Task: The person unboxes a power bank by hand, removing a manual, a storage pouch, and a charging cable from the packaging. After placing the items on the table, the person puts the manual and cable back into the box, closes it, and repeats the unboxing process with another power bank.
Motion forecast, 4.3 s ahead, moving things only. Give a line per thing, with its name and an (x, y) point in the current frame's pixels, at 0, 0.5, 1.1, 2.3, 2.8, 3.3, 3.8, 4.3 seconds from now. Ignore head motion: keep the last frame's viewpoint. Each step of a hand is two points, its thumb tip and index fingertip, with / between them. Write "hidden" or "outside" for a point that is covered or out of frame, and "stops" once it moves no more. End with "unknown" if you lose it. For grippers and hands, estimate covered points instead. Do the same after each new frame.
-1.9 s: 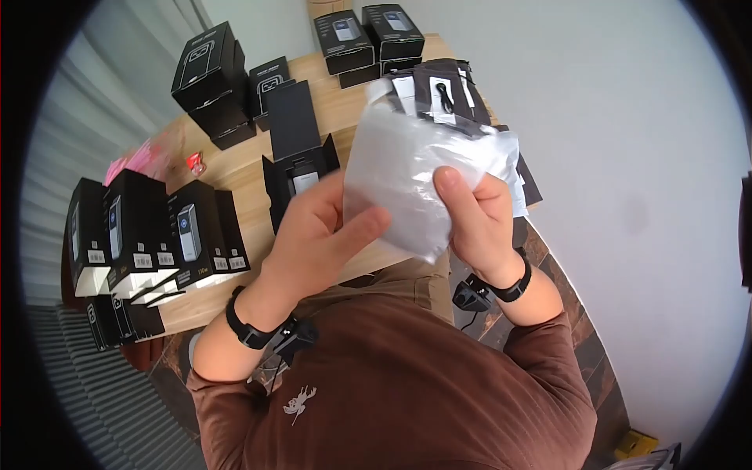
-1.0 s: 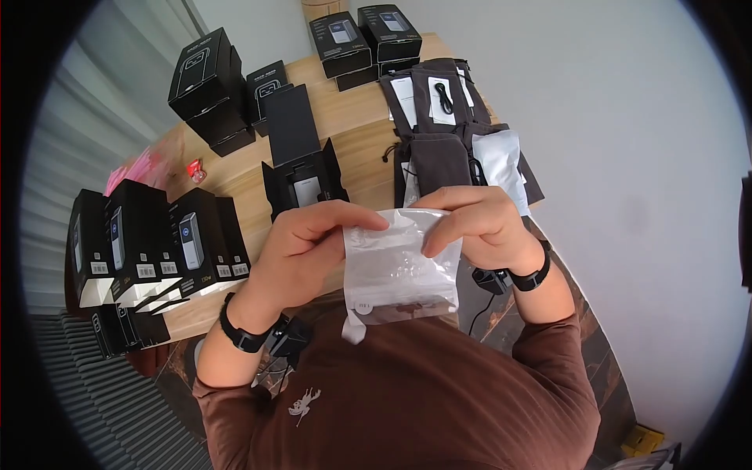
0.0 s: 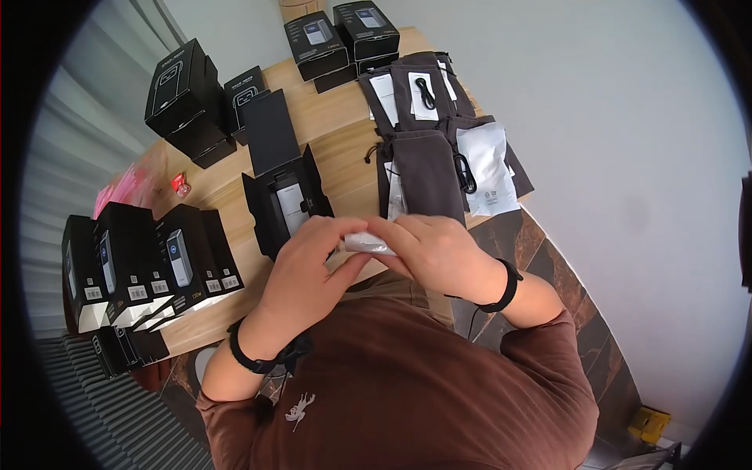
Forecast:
translucent white plastic bag: (368, 243) (425, 132) (416, 143) (306, 269) (275, 267) (238, 256) (260, 244) hidden
dark gray drawstring pouch: (424, 176) (424, 176) (395, 196) (165, 309) (89, 362) (69, 351) (54, 345) (87, 323)
left hand: (363, 253)/(360, 230) (306, 266)/(307, 256) (289, 282)/(292, 273) (297, 345)/(287, 329) (241, 286)/(230, 267) (199, 263)/(200, 253) (193, 251)/(189, 204) (255, 300)/(269, 230)
right hand: (379, 259)/(371, 224) (425, 142)/(432, 130) (423, 153)/(418, 138) (361, 227)/(330, 227) (301, 256)/(278, 252) (246, 280)/(229, 249) (281, 282)/(233, 224) (260, 273)/(241, 239)

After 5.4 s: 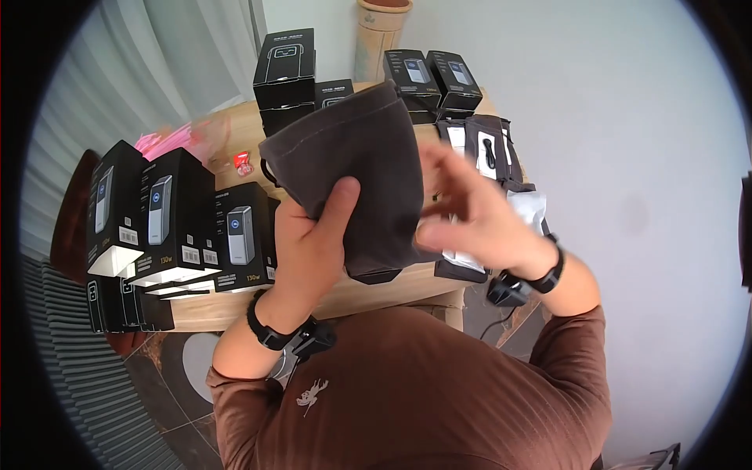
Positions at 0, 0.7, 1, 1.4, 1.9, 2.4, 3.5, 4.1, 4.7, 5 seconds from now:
dark gray drawstring pouch: (358, 176) (420, 205) (415, 222) (409, 219) (380, 213) (387, 194) (371, 215) (381, 212) stops
black box with smiley drawing: (374, 275) (374, 275) (374, 275) (374, 275) (374, 275) (374, 275) (374, 275) (374, 275) (385, 212) (383, 213)
left hand: (351, 181)/(361, 164) (376, 221)/(389, 203) (342, 226)/(371, 218) (376, 238)/(369, 209) (374, 238)/(374, 205) (355, 209)/(349, 168) (357, 251)/(364, 226) (352, 244)/(347, 214) (369, 275)/(370, 241) (361, 261)/(367, 240)
right hand: (413, 220)/(410, 146) (422, 208)/(408, 200) (433, 214)/(437, 228) (433, 211)/(416, 186) (405, 236)/(400, 218) (374, 238)/(379, 190) (371, 271)/(372, 239) (436, 239)/(432, 217) (397, 286)/(388, 265) (411, 272)/(394, 267)

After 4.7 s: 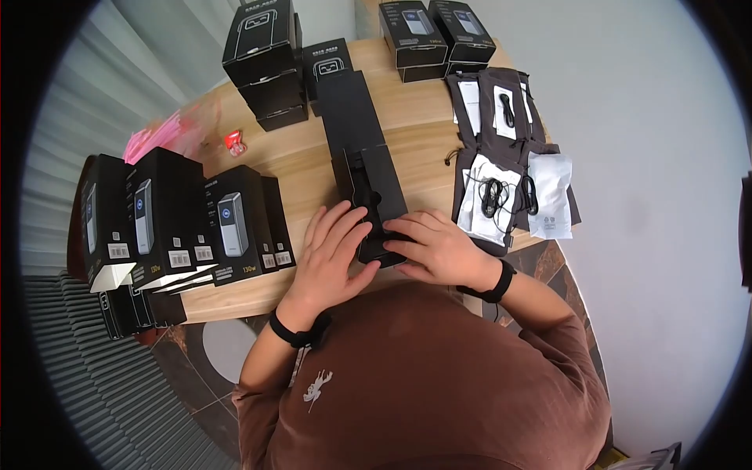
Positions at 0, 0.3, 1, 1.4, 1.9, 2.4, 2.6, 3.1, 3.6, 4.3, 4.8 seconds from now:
dark gray drawstring pouch: (364, 197) (364, 197) (347, 210) (353, 205) (351, 197) (358, 190) (360, 187) (371, 207) hidden hidden hidden
black box with smiley drawing: (370, 202) (367, 203) (332, 220) (332, 219) (324, 216) (332, 213) (335, 211) (342, 205) (356, 198) (346, 198) (335, 206)
left hand: (371, 258)/(368, 223) (363, 242)/(367, 219) (340, 246)/(350, 219) (346, 238)/(348, 216) (344, 242)/(349, 219) (344, 245)/(334, 215) (346, 247)/(340, 219) (363, 270)/(352, 231) (358, 255)/(354, 228) (366, 258)/(369, 234) (363, 254)/(367, 234)
right hand: (404, 268)/(392, 245) (418, 253)/(398, 249) (391, 254)/(376, 240) (387, 248)/(377, 242) (363, 230)/(363, 223) (359, 227)/(362, 221) (364, 232)/(372, 229) (420, 197)/(427, 162) (389, 253)/(384, 227) (394, 200)/(387, 184) (371, 101)/(370, 92)

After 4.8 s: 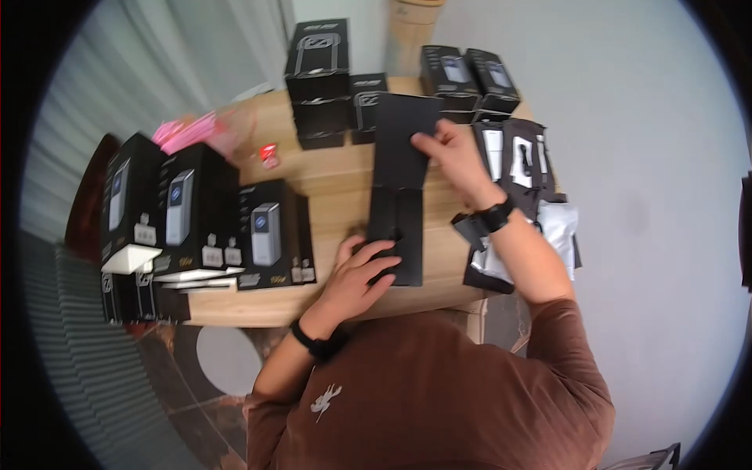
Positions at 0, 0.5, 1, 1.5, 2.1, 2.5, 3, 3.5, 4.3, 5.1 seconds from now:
black box with smiley drawing: (396, 229) (397, 233) (397, 236) (395, 235) (400, 226) (399, 224) (401, 219) (400, 224) (454, 234) (462, 310)
black printed power bank sleeve: (129, 197) (129, 197) (129, 197) (129, 197) (129, 197) (129, 197) (129, 197) (129, 197) (313, 246) (380, 228)
left hand: (389, 279)/(396, 261) (388, 285)/(391, 263) (384, 286)/(373, 257) (385, 293)/(386, 283) (388, 292)/(389, 260) (380, 288)/(388, 257) (354, 310)/(368, 309) (128, 275)/(90, 266) (328, 359)/(344, 356) (393, 190)/(369, 172)
right hand: (415, 140)/(413, 131) (409, 277)/(408, 254) (408, 289)/(407, 271) (415, 290)/(409, 277) (422, 278)/(429, 249) (397, 282)/(417, 234) (409, 272)/(420, 227) (401, 272)/(426, 223) (453, 283)/(477, 248) (477, 352)/(493, 331)

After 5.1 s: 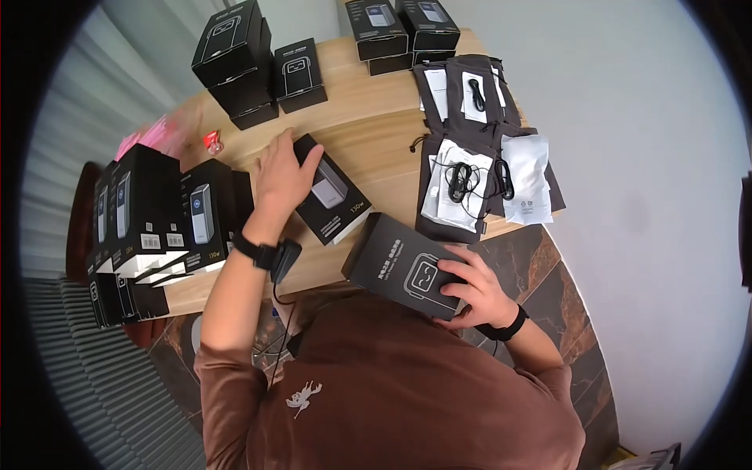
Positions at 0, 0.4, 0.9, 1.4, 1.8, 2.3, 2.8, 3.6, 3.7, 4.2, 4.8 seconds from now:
black box with smiley drawing: (408, 267) (393, 270) (399, 275) (403, 272) (416, 266) (417, 268) hidden hidden hidden hidden hidden
black printed power bank sleeve: (323, 190) (324, 198) (324, 200) (331, 215) (336, 211) (364, 235) (344, 231) (507, 17) (509, 13) (466, 20) (460, 22)
left hand: (316, 147)/(293, 134) (313, 153)/(291, 155) (310, 147)/(291, 156) (318, 164)/(295, 176) (309, 173)/(289, 181) (332, 203)/(326, 199) (324, 227)/(303, 182) (303, 239)/(308, 232) (305, 241)/(309, 235) (311, 246)/(309, 240) (320, 245)/(313, 239)
right hand: (436, 315)/(445, 289) (439, 316)/(426, 292) (447, 320)/(432, 289) (441, 314)/(434, 287) (440, 311)/(438, 284) (408, 299)/(406, 267) (367, 286)/(395, 200) (507, 56)/(536, 36) (507, 35)/(532, 29) (458, 38)/(484, 27) (466, 33)/(479, 23)

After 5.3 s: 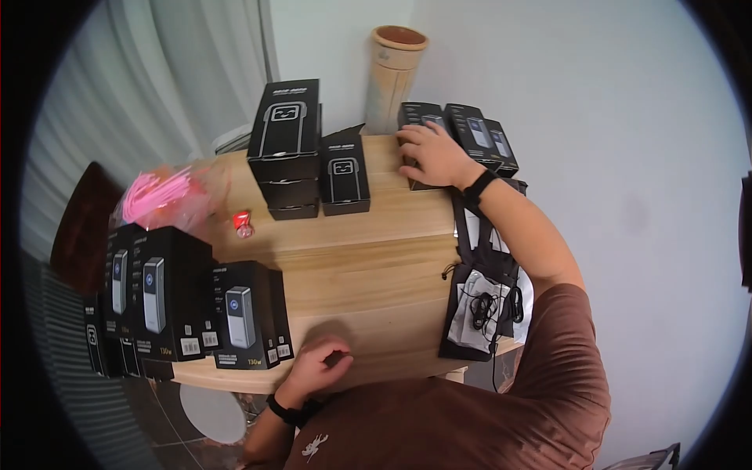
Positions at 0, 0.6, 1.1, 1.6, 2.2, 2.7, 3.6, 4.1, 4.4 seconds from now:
black box with smiley drawing: (286, 126) (299, 124) (321, 124) (390, 304) (375, 314) (375, 323) (375, 321) (378, 328) (377, 327)
left hand: (350, 359)/(346, 350) (353, 363)/(348, 356) (332, 405)/(331, 395) (357, 378)/(342, 337) (367, 376)/(352, 339) (368, 382)/(346, 336) (348, 353)/(334, 318) (353, 367)/(369, 361) (381, 372)/(387, 370)
right hand: (405, 170)/(406, 153) (297, 131)/(342, 112) (334, 148)/(334, 158) (412, 355)/(410, 331) (395, 379)/(418, 339) (401, 385)/(417, 345) (414, 274)/(424, 251) (416, 361)/(427, 358) (428, 355)/(428, 349)

